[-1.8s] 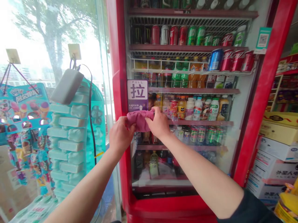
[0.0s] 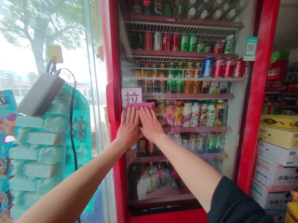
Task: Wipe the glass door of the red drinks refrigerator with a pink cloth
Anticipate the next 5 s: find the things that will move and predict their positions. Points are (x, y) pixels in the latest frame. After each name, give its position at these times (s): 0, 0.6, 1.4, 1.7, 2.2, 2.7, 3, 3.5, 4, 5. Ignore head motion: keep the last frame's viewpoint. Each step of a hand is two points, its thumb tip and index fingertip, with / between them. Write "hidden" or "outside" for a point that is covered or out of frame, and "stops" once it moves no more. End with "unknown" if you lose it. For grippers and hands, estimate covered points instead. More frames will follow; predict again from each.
pink cloth: (139, 111) (155, 109) (157, 106) (182, 106) (160, 106) (178, 105) (201, 105) (177, 109) (197, 107) (197, 110)
left hand: (143, 130)/(138, 111) (151, 125)/(152, 109) (156, 126)/(155, 108) (179, 127)/(179, 108) (161, 126)/(157, 108) (180, 128)/(178, 108) (200, 126)/(199, 106) (178, 130)/(177, 112) (195, 128)/(197, 110) (197, 129)/(199, 112)
right hand: (138, 126)/(139, 111) (153, 120)/(152, 108) (152, 121)/(155, 106) (176, 120)/(179, 107) (156, 124)/(157, 107) (175, 122)/(176, 107) (195, 120)/(199, 105) (173, 127)/(175, 111) (192, 123)/(194, 108) (190, 124)/(193, 110)

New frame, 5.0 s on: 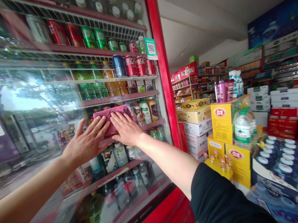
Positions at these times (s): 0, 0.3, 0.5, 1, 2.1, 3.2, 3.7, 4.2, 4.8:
pink cloth: (112, 118) (125, 111) (137, 104) (158, 102) (123, 129) (86, 143) outside (34, 203) (66, 165)
left hand: (112, 142)/(111, 121) (130, 132)/(126, 113) (139, 124)/(138, 107) (158, 120)/(157, 103) (121, 153)/(119, 134) (80, 173)/(77, 148) outside outside/(23, 213) (73, 196)/(58, 174)
right hand: (111, 136)/(111, 118) (126, 126)/(124, 111) (138, 118)/(137, 104) (157, 113)/(157, 101) (119, 149)/(121, 131) (83, 165)/(81, 144) outside outside/(19, 211) (63, 189)/(59, 170)

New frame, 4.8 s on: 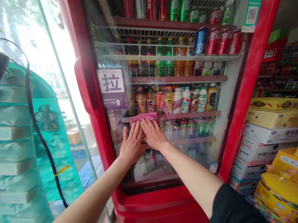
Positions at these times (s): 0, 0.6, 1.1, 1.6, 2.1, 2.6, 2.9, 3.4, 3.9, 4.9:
pink cloth: (144, 121) (149, 121) (152, 119) (191, 112) (174, 113) (188, 113) (221, 113) (188, 114) (219, 108) (188, 119)
left hand: (147, 143)/(142, 126) (146, 140)/(146, 124) (153, 138)/(151, 121) (187, 129)/(191, 113) (166, 134)/(170, 116) (175, 130)/(175, 112) (188, 132)/(186, 115) (183, 130)/(186, 113) (189, 130)/(190, 114) (183, 131)/(184, 115)
right hand: (141, 137)/(140, 123) (144, 136)/(145, 122) (150, 135)/(149, 120) (185, 125)/(189, 112) (167, 120)/(168, 111) (178, 121)/(185, 109) (208, 119)/(218, 110) (179, 125)/(178, 115) (208, 112)/(217, 103) (180, 127)/(179, 121)

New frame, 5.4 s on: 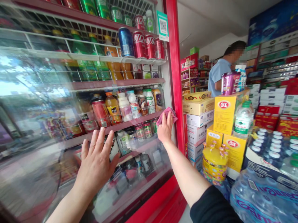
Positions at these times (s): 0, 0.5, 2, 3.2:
pink cloth: (167, 117) (152, 126) (43, 170) (155, 114)
left hand: (117, 151)/(113, 131) (102, 158)/(94, 137) (20, 205)/outside (108, 161)/(95, 140)
right hand: (161, 124)/(163, 114) (147, 129)/(154, 119) (31, 200)/(11, 189) (149, 120)/(154, 108)

